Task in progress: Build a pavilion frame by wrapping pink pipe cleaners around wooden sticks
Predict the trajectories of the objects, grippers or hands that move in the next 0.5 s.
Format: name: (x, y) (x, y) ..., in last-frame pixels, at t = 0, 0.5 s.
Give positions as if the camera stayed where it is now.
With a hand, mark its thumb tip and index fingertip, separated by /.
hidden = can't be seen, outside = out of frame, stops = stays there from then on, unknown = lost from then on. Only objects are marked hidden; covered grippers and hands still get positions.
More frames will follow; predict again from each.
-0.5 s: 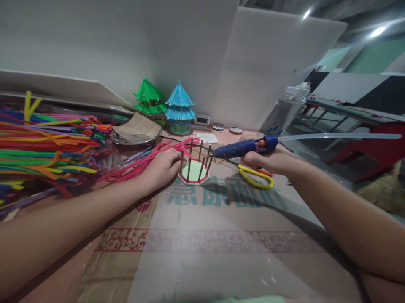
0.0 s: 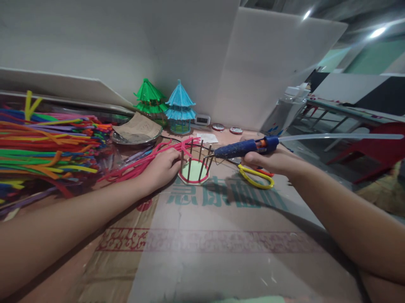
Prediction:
right hand: (237, 159)/(241, 155) (243, 159)/(243, 164)

